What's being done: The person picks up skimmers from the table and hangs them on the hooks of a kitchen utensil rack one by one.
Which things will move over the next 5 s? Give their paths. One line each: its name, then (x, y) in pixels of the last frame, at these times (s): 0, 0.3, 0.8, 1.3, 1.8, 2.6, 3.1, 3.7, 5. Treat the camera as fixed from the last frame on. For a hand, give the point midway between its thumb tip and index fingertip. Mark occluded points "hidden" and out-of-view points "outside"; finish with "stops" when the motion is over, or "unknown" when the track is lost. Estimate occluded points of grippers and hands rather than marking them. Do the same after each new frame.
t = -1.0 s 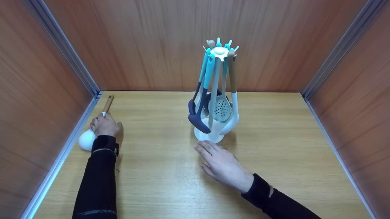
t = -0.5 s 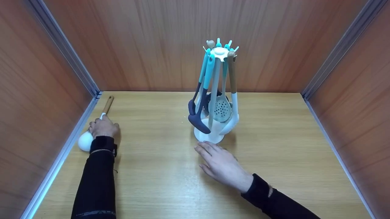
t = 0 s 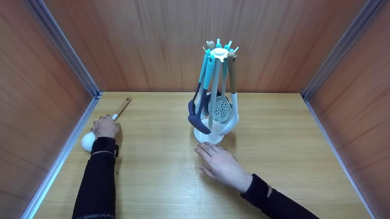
white ladle with wooden handle: (108, 123) (112, 124) (116, 126) (119, 125) (122, 121) (130, 113) (136, 109) (143, 106) (152, 105)
left hand: (110, 123) (114, 124) (114, 125) (118, 123) (120, 119) (128, 112) (134, 108) (139, 107) (149, 106)
right hand: (195, 158) (196, 158) (195, 157) (195, 157) (196, 154) (197, 153) (199, 151) (198, 149) (197, 145)

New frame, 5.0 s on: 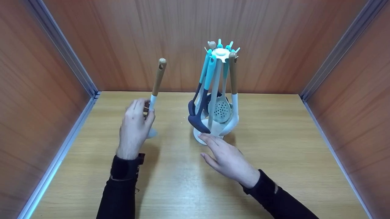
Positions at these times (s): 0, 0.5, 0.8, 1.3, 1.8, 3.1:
white ladle with wooden handle: (152, 105) (158, 106) (164, 108) (172, 111) (183, 116) (197, 121)
left hand: (149, 106) (156, 108) (161, 111) (169, 115) (180, 120) (191, 127)
right hand: (197, 145) (195, 137) (195, 132) (195, 124) (195, 119) (195, 117)

